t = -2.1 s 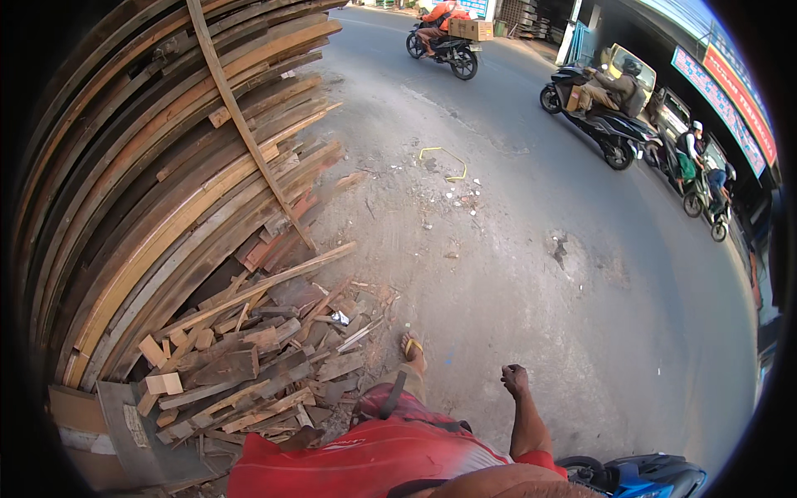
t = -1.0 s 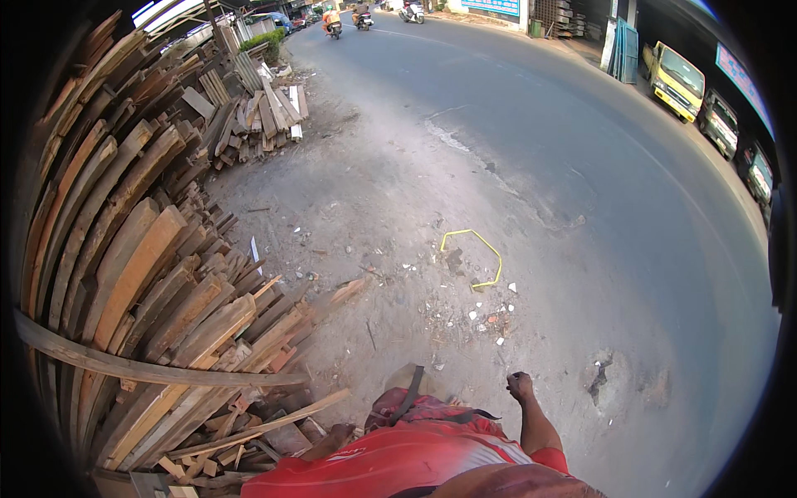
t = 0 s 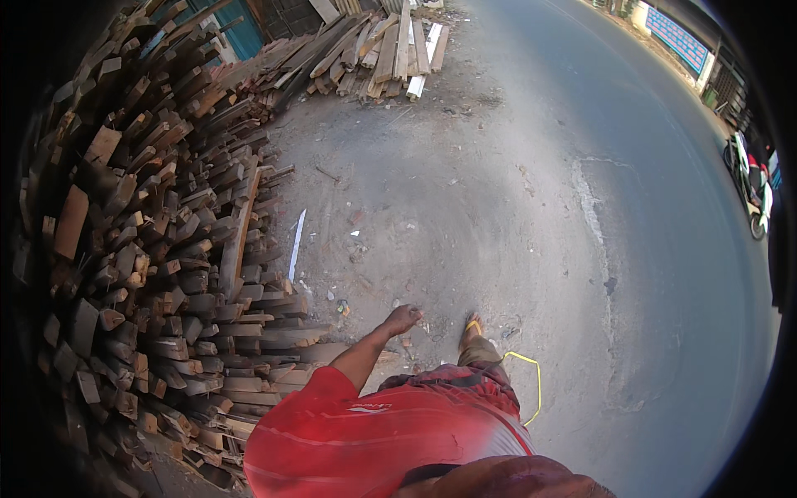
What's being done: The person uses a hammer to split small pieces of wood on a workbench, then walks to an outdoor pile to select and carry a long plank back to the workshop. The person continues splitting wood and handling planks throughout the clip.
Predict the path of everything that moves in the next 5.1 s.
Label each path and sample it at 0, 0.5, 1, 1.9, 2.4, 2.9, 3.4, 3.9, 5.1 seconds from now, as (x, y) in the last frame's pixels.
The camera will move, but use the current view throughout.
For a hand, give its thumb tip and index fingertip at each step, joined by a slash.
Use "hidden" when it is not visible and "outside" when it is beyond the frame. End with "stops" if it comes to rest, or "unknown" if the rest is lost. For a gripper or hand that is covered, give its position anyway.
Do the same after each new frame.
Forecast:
left hand: (418, 315)/(413, 313) (390, 335)/(393, 346) (370, 164)/(369, 171) (349, 152)/(352, 157) (293, 117)/(295, 120) (301, 118)/(303, 121) (295, 96)/(296, 100) (293, 86)/(294, 90) (287, 88)/(287, 93)
right hand: (502, 404)/(504, 409) (524, 203)/(528, 210) (476, 192)/(484, 199) (394, 91)/(399, 96) (378, 94)/(381, 99) (363, 96)/(367, 99) (352, 69)/(355, 72) (340, 92)/(345, 97) (331, 90)/(332, 94)

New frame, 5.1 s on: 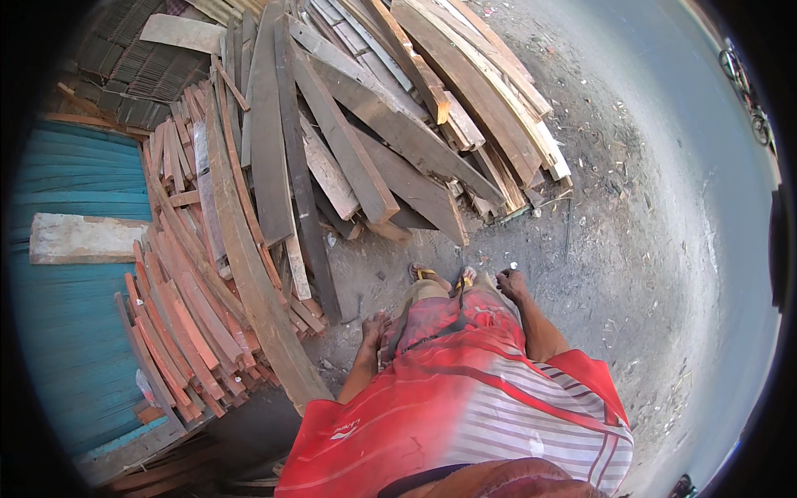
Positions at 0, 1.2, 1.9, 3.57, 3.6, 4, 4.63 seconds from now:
long thick grey-brown wooden plank: (339, 134) (339, 134) (339, 134) (358, 158) (356, 156) (350, 122) (372, 141)
left hand: (382, 310)/(384, 313) (384, 297)/(386, 301) (394, 309)/(395, 313) (382, 222)/(398, 220) (381, 220)/(397, 218) (395, 192)/(410, 195) (409, 194)/(419, 197)
right hand: (498, 274)/(499, 278) (499, 274)/(501, 279) (506, 273)/(507, 277) (516, 299)/(524, 300) (516, 299)/(523, 301) (528, 277)/(531, 280) (466, 226)/(473, 225)

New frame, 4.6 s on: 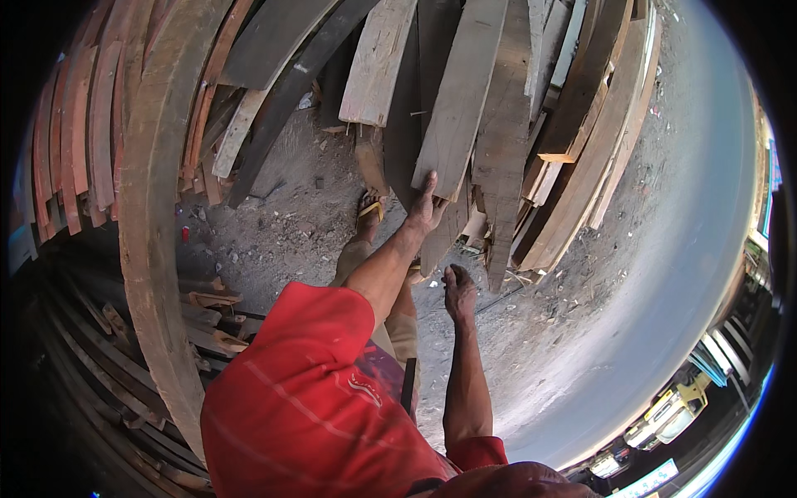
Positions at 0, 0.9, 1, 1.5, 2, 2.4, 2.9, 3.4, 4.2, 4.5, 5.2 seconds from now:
long thick grey-brown wooden plank: (466, 81) (467, 52) (483, 61) (531, 184) (550, 270) (553, 300) (599, 418) (556, 389) (576, 424) (569, 419) (520, 419)
left hand: (434, 175)/(435, 176) (428, 150)/(422, 158) (429, 146)/(421, 158) (400, 227)/(401, 223) (407, 286)/(405, 279) (414, 289)/(420, 279) (484, 384)/(478, 366) (463, 361)/(461, 348) (491, 388)/(484, 372) (468, 395)/(465, 383) (405, 380)/(402, 366)
right hand: (448, 269)/(452, 267) (443, 169)/(458, 183) (443, 170)/(454, 185) (425, 256)/(435, 263) (433, 319)/(451, 310) (448, 322)/(459, 304) (493, 394)/(504, 372) (489, 383)/(495, 362) (509, 407)/(513, 390) (493, 403)/(497, 391) (440, 408)/(448, 387)

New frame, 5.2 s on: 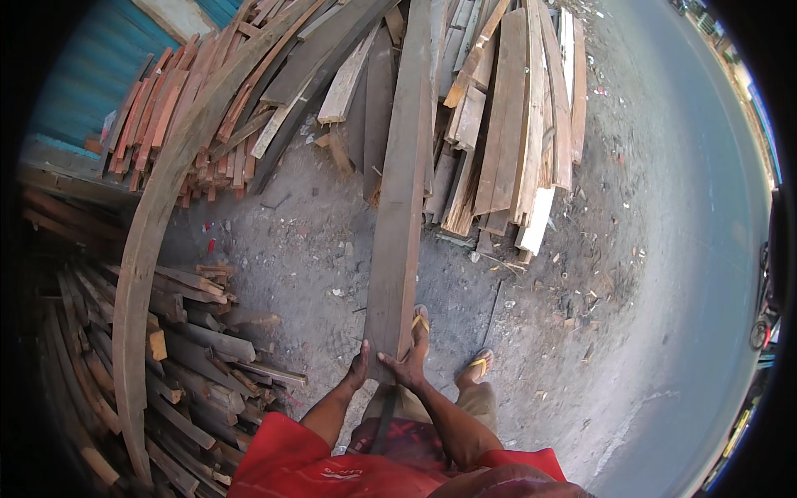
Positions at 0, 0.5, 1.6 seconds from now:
long thick grey-brown wooden plank: (402, 181) (461, 172) (445, 198)
left hand: (363, 344)/(369, 343) (431, 327)/(437, 326) (438, 404)/(425, 385)
right hand: (382, 341)/(405, 336) (465, 343)/(473, 339) (458, 390)/(485, 385)

